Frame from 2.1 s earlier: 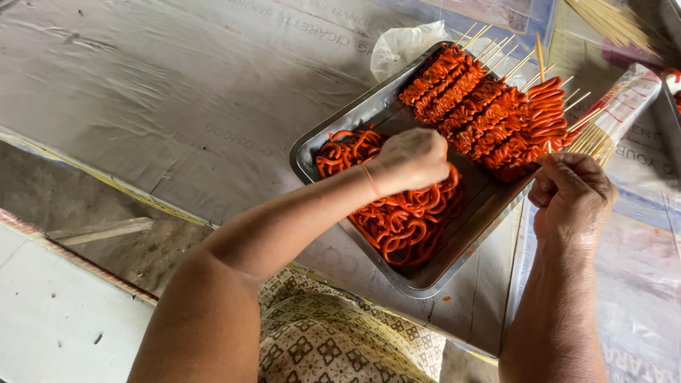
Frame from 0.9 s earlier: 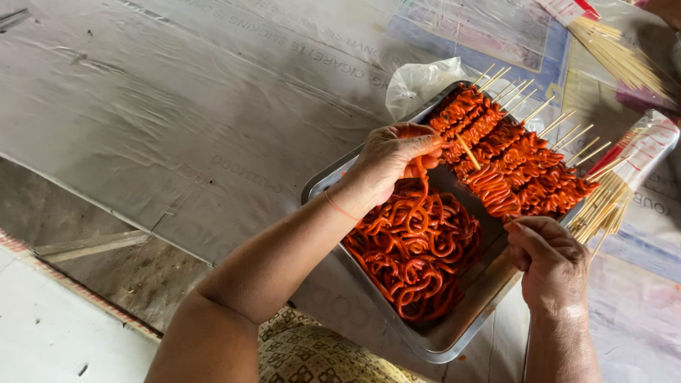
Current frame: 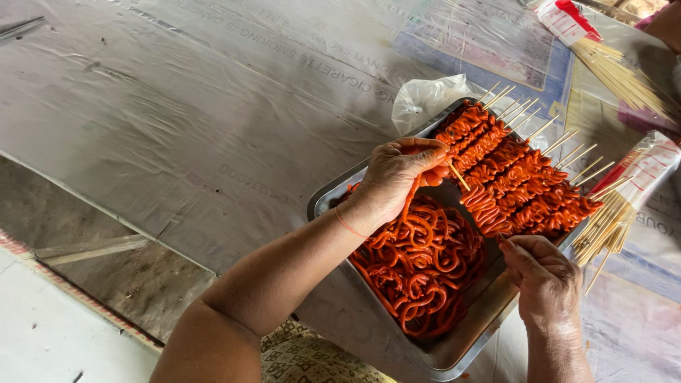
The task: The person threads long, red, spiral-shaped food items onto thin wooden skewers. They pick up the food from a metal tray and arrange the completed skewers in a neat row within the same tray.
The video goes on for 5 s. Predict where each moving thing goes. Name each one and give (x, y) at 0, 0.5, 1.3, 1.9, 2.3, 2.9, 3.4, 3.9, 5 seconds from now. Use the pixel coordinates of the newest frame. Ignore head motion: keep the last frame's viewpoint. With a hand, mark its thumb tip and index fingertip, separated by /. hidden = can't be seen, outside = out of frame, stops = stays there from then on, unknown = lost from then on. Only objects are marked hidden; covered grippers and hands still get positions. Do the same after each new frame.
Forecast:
wooden skewer threaded with red food: (480, 206) (482, 207) (490, 209) (485, 207) (487, 202) (496, 208) stops
long red food strand: (419, 179) (431, 185) (426, 186) (430, 188) (444, 191) (433, 189) (435, 187) (452, 187) (435, 189)
left hand: (437, 148)/(442, 147) (446, 159)/(454, 156) (439, 156)/(445, 157) (442, 158)/(449, 158) (454, 175)/(459, 171) (444, 164)/(449, 162) (442, 164)/(448, 164) (453, 177)/(461, 172) (446, 168)/(448, 164)
right hand: (509, 243)/(507, 242) (508, 243)/(502, 243) (523, 242)/(529, 239) (515, 241)/(517, 240) (516, 237)/(516, 240) (529, 242)/(536, 242) (522, 242)/(531, 240) (529, 237)/(527, 238) (530, 240)/(534, 240)

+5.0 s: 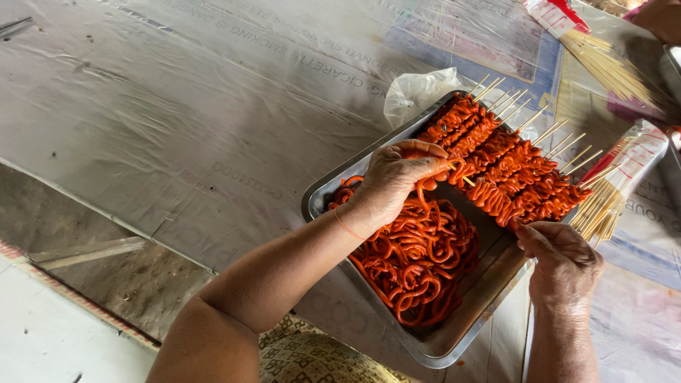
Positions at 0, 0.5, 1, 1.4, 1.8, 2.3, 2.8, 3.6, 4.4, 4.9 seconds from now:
long red food strand: (429, 181) (447, 176) (434, 179) (434, 179) (446, 180) (450, 173) (440, 174) (445, 176) (450, 186) (447, 189)
left hand: (439, 160)/(441, 156) (447, 169)/(453, 165) (438, 158)/(443, 156) (439, 159)/(443, 156) (446, 164)/(452, 162) (442, 164)/(447, 163) (438, 157)/(441, 155) (444, 162)/(449, 160) (458, 178)/(454, 178) (459, 187)/(461, 187)
right hand: (524, 230)/(528, 230) (534, 227)/(533, 226) (530, 230)/(536, 233) (529, 229)/(535, 230) (515, 228)/(522, 224) (539, 224)/(544, 223) (532, 231)/(542, 228) (523, 230)/(537, 225) (505, 231)/(510, 227) (512, 234)/(513, 231)

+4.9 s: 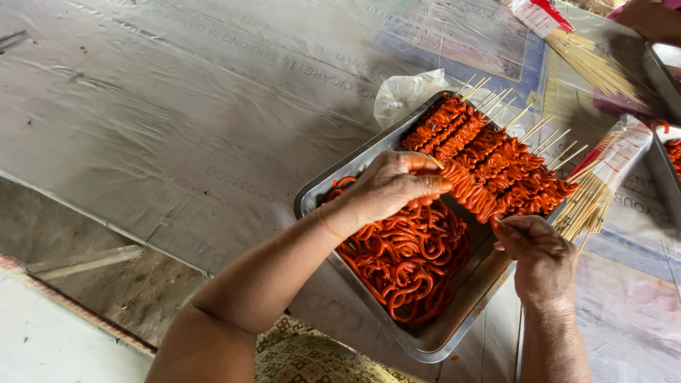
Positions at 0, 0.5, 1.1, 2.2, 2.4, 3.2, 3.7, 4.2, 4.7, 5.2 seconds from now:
wooden skewer threaded with red food: (466, 189) (470, 193) (465, 189) (466, 192) (465, 193) (460, 190) (541, 168) (512, 177) (470, 189) (473, 188)
long red food strand: (434, 186) (412, 177) (419, 175) (408, 180) (408, 180) (426, 180) (468, 153) (460, 170) (442, 175) (424, 168)
left hand: (445, 183)/(447, 184) (424, 153)/(431, 154) (426, 155)/(431, 149) (424, 158)/(426, 162) (421, 157)/(423, 161) (431, 158)/(436, 158) (444, 167)/(440, 182) (462, 208)/(454, 169) (447, 171)/(449, 169) (427, 150)/(436, 152)
right hand: (501, 229)/(502, 225) (513, 224)/(519, 220) (503, 224)/(509, 221) (513, 221)/(520, 219) (516, 221)/(521, 222) (490, 220)/(495, 218) (550, 209)/(550, 214) (541, 218)/(539, 222) (507, 221)/(504, 219) (518, 223)/(520, 224)

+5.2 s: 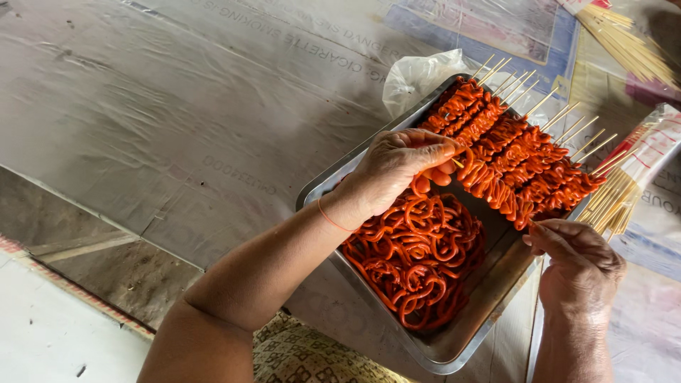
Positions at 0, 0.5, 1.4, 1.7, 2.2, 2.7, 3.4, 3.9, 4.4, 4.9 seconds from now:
long red food strand: (442, 168) (440, 165) (460, 167) (440, 166) (436, 169) (439, 179) (451, 175) (440, 168) stops
left hand: (446, 148)/(455, 151) (442, 147)/(451, 146) (454, 160)/(459, 160) (444, 147)/(453, 147) (443, 146)/(450, 143) (453, 155)/(459, 150) (463, 165)/(464, 162) (448, 151)/(455, 150) (446, 147)/(450, 144) (446, 145)/(452, 143)
right hand: (542, 231)/(544, 232) (541, 228)/(544, 229) (549, 224)/(548, 228) (545, 230)/(555, 228) (544, 231)/(558, 229) (528, 224)/(536, 224) (529, 226)/(532, 221) (543, 229)/(547, 230) (537, 226)/(544, 223) (534, 225)/(541, 220)

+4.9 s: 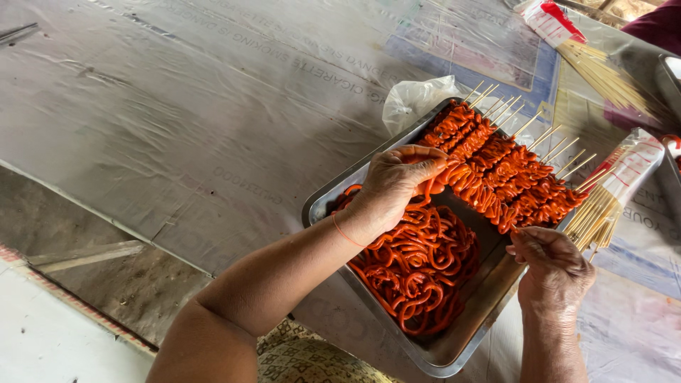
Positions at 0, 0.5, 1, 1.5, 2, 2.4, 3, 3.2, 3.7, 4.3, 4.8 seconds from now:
wooden skewer threaded with red food: (480, 196) (475, 194) (473, 196) (473, 188) (476, 182) (468, 185) (471, 185) (492, 180) (471, 202) (439, 232) (460, 182)
long red food strand: (434, 179) (440, 180) (442, 184) (448, 167) (444, 173) (436, 178) (449, 176) hidden hidden hidden hidden
left hand: (438, 160)/(443, 158) (441, 161)/(450, 158) (454, 173)/(459, 173) (461, 179)/(467, 171) (441, 159)/(449, 166) (435, 168)/(433, 182) (452, 188)/(455, 186) (447, 238)/(454, 217) (453, 190)/(461, 164) (437, 243)/(443, 217) (472, 205)/(464, 194)
right hand: (521, 235)/(527, 231) (513, 235)/(519, 232) (508, 233)/(514, 233) (505, 233)/(496, 235) (514, 232)/(505, 234) (500, 233)/(492, 237) (503, 238)/(495, 243) (520, 236)/(510, 241) (513, 243)/(508, 238) (490, 259)/(489, 254) (643, 246)/(666, 240)

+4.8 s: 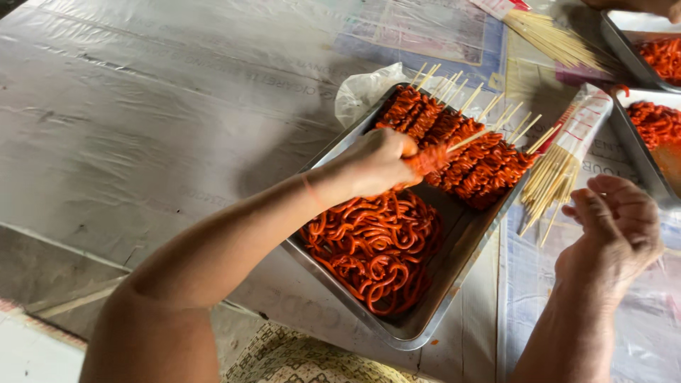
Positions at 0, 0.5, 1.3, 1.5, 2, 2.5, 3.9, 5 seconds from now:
wooden skewer threaded with red food: (426, 161) (496, 171) (493, 167) (494, 167) (492, 171) (497, 180) stops
bare thin wooden skewer: (642, 239) (642, 239) (642, 239) (642, 239) (642, 239) (539, 225) hidden (595, 313)
left hand: (421, 180)/(414, 170) (510, 172)/(502, 167) (500, 160)/(508, 142) (498, 165)/(500, 161) (507, 162)/(506, 141) (330, 155)/(326, 135) (398, 210)/(404, 193) (353, 185)/(339, 175)
right hand: (583, 192)/(602, 183) (619, 189)/(634, 185) (611, 185)/(620, 181) (608, 185)/(615, 181) (573, 206)/(583, 208) (534, 242)/(534, 231) outside (566, 307)/(565, 299)

